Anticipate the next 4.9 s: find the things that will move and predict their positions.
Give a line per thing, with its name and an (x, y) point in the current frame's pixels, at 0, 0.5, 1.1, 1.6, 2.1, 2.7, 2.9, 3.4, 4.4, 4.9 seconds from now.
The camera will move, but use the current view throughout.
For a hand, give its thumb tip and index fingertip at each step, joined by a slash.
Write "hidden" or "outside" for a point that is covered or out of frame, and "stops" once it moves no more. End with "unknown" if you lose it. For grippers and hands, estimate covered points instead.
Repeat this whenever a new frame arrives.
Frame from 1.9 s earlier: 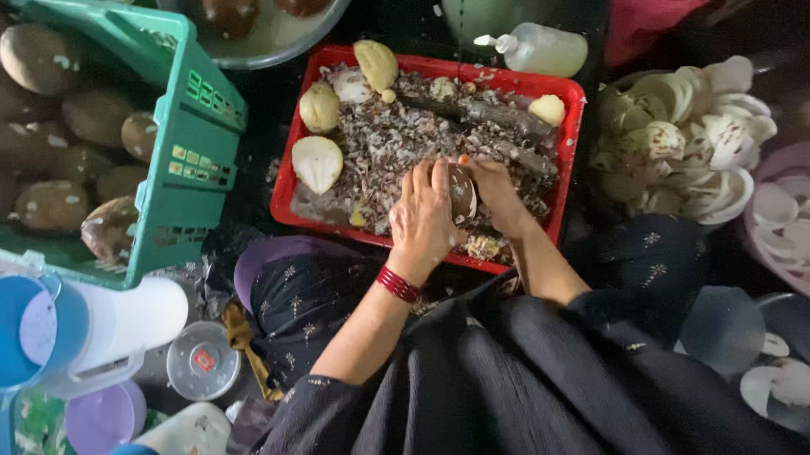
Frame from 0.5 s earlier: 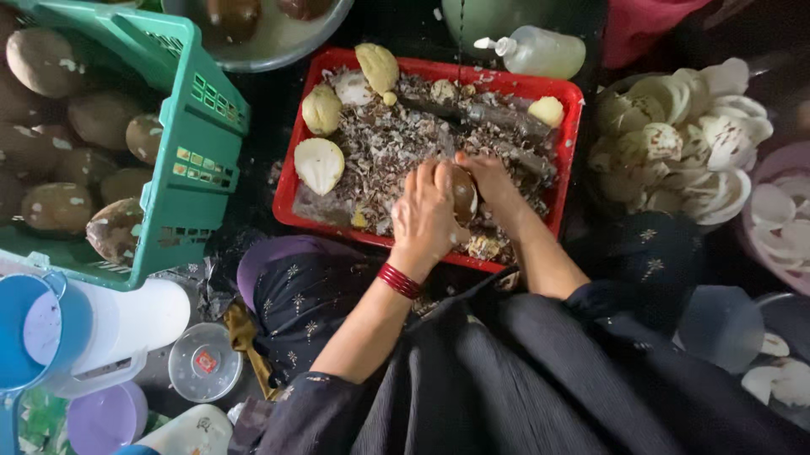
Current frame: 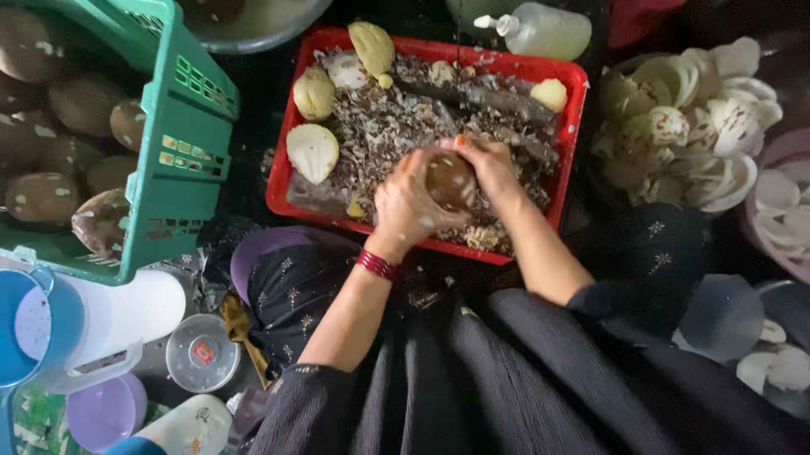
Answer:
left hand: (463, 217)/(438, 154) (461, 222)/(447, 157) (468, 216)/(436, 149) (458, 207)/(441, 145) (463, 207)/(439, 141) (462, 216)/(445, 146) (464, 221)/(445, 145) (469, 193)/(437, 143) (452, 200)/(436, 143) (472, 212)/(437, 145)
right hand: (451, 140)/(440, 145) (456, 137)/(446, 135) (465, 152)/(463, 153) (443, 185)/(448, 167) (455, 172)/(452, 169) (457, 151)/(451, 146) (449, 163)/(453, 160) (456, 178)/(454, 161) (453, 153)/(462, 150) (489, 148)/(472, 149)

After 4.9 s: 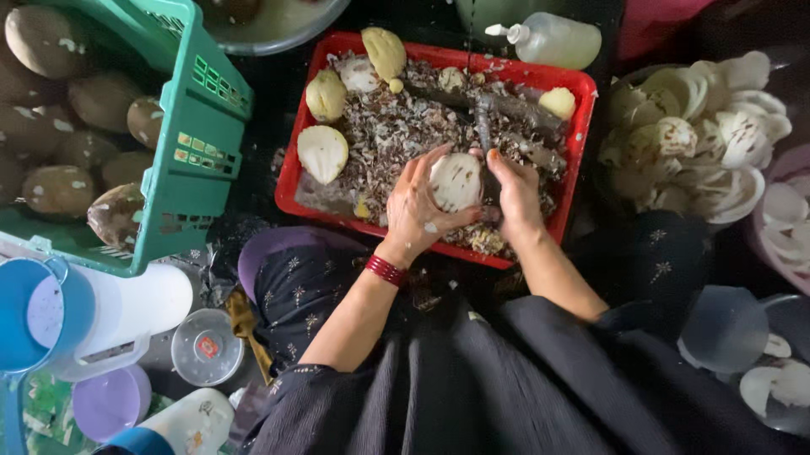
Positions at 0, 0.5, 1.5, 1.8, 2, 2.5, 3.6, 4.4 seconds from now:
coconut kernel: (454, 183) (450, 186) (443, 191) (443, 190) (458, 192) (453, 189) (436, 197) (454, 185)
small dark peeler: (485, 142) (479, 142) hidden hidden hidden hidden (431, 169) hidden
left hand: (477, 216)/(444, 149) (465, 222)/(436, 148) (465, 221)/(437, 155) (461, 218)/(452, 162) (466, 220)/(444, 157) (473, 211)/(435, 156) (463, 187)/(437, 138) (470, 222)/(443, 153)
right hand: (496, 154)/(479, 154) (487, 145)/(470, 153) (460, 166)/(461, 170) (449, 182)/(453, 179) (466, 156)/(455, 163) (456, 156)/(438, 165) (458, 178)/(460, 162) (469, 146)/(454, 149)

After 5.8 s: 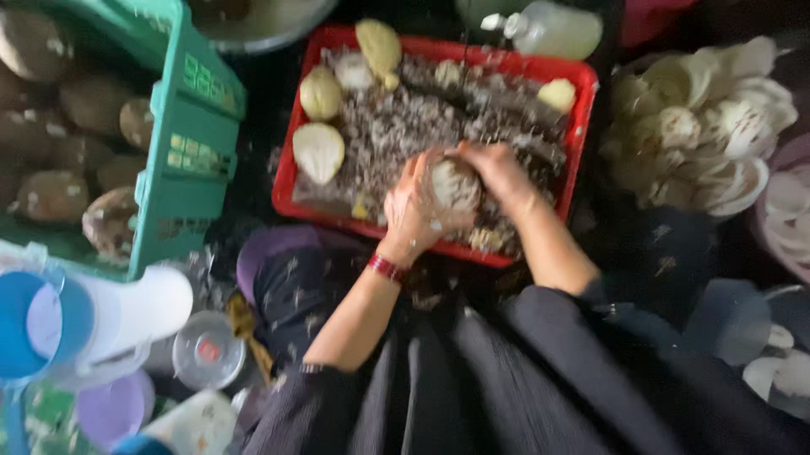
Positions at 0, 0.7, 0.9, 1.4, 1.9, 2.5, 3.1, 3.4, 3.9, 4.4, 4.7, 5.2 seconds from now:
coconut kernel: (452, 186) (454, 186) (455, 189) (448, 186) (453, 188) (436, 190) (439, 187) (452, 181) (454, 185) (438, 188) (457, 188) (453, 180)
left hand: (471, 219)/(442, 151) (464, 222)/(439, 160) (459, 222)/(451, 148) (469, 212)/(442, 153) (463, 219)/(448, 141) (450, 195)/(442, 148) (469, 200)/(441, 141) (470, 213)/(439, 150) (477, 219)/(447, 149) (464, 206)/(452, 152) (464, 216)/(451, 153) (470, 210)/(442, 156)
right hand: (451, 151)/(438, 162) (447, 161)/(446, 160) (472, 136)/(461, 143) (446, 158)/(435, 159) (468, 140)/(454, 150) (445, 170)/(447, 155) (454, 174)/(454, 158) (455, 146)/(452, 147) (489, 144)/(473, 146) (448, 163)/(455, 164) (470, 141)/(465, 150) (445, 153)/(437, 160)

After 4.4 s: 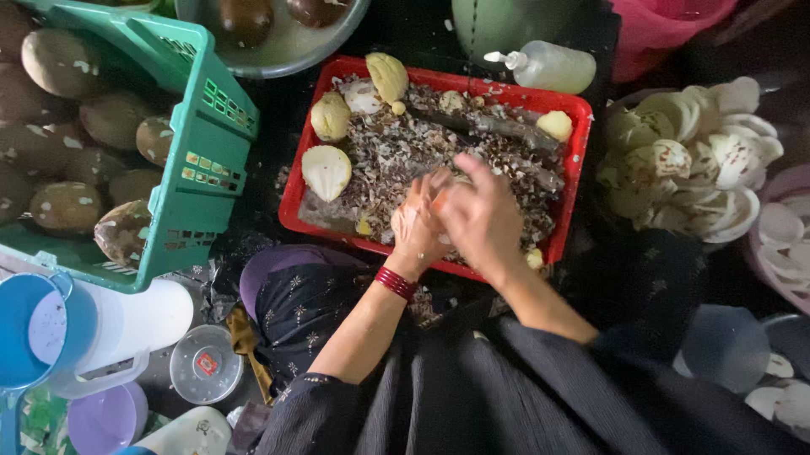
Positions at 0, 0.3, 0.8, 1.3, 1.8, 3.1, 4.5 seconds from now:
coconut kernel: (440, 209) (459, 209) (455, 202) (448, 204) (451, 201) (446, 204) (387, 157)
small dark peeler: hidden hidden hidden (482, 164) (483, 146) hidden (467, 182)
large knife: (495, 124) (495, 124) (495, 124) (495, 124) (495, 124) (495, 124) (461, 113)
left hand: (465, 227)/(455, 175) (466, 237)/(455, 175) (472, 231)/(445, 178) (478, 226)/(425, 171) (478, 236)/(434, 170) (466, 231)/(433, 167) (340, 152)/(387, 135)
right hand: (452, 185)/(458, 186) (472, 165)/(467, 173) (449, 175)/(441, 182) (484, 177)/(476, 173) (483, 172)/(474, 169) (464, 193)/(465, 195) (496, 147)/(503, 118)

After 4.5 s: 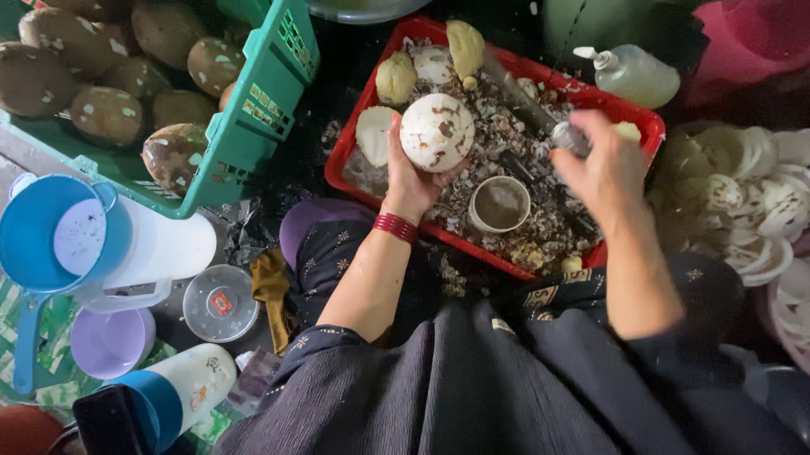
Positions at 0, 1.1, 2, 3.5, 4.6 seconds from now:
coconut kernel: (437, 133) (451, 143) outside outside outside
large knife: (525, 104) (561, 169) outside hidden (474, 131)
left hand: (391, 117)/(440, 110) (414, 124)/(457, 120) outside outside outside
right hand: (554, 146)/(569, 118) (508, 201)/(527, 180) (459, 3)/(461, 21) (458, 73)/(466, 71) (437, 16)/outside

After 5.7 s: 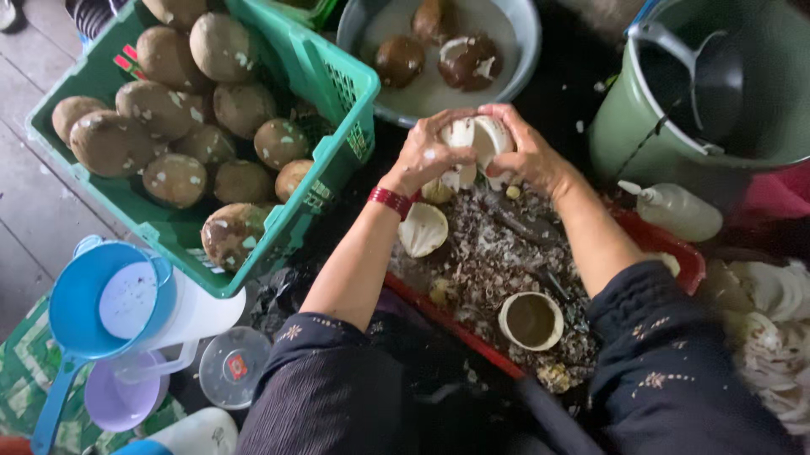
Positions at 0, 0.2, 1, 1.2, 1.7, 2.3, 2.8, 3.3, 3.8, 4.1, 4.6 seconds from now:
coconut kernel: (476, 143) (488, 149) (500, 189) (506, 194) (507, 226) (520, 253) (508, 250) (540, 264) (707, 370) (793, 417) (767, 320)
left hand: (472, 159)/(472, 116) (457, 151)/(465, 116) (467, 167)/(476, 147) (507, 197)/(483, 151) (497, 247)/(502, 194) (522, 266)/(526, 224) (488, 267)/(507, 235) (513, 292)/(520, 245) (588, 380)/(613, 278) (514, 275)/(516, 226) (472, 246)/(469, 210)
right hand: (489, 172)/(479, 111) (526, 159)/(501, 116) (535, 171)/(516, 162) (527, 194)/(544, 148) (510, 252)/(520, 198) (525, 265)/(547, 221) (563, 280)/(554, 237) (551, 275)/(540, 259) (733, 398)/(692, 340) (787, 420)/outside (763, 314)/(777, 292)

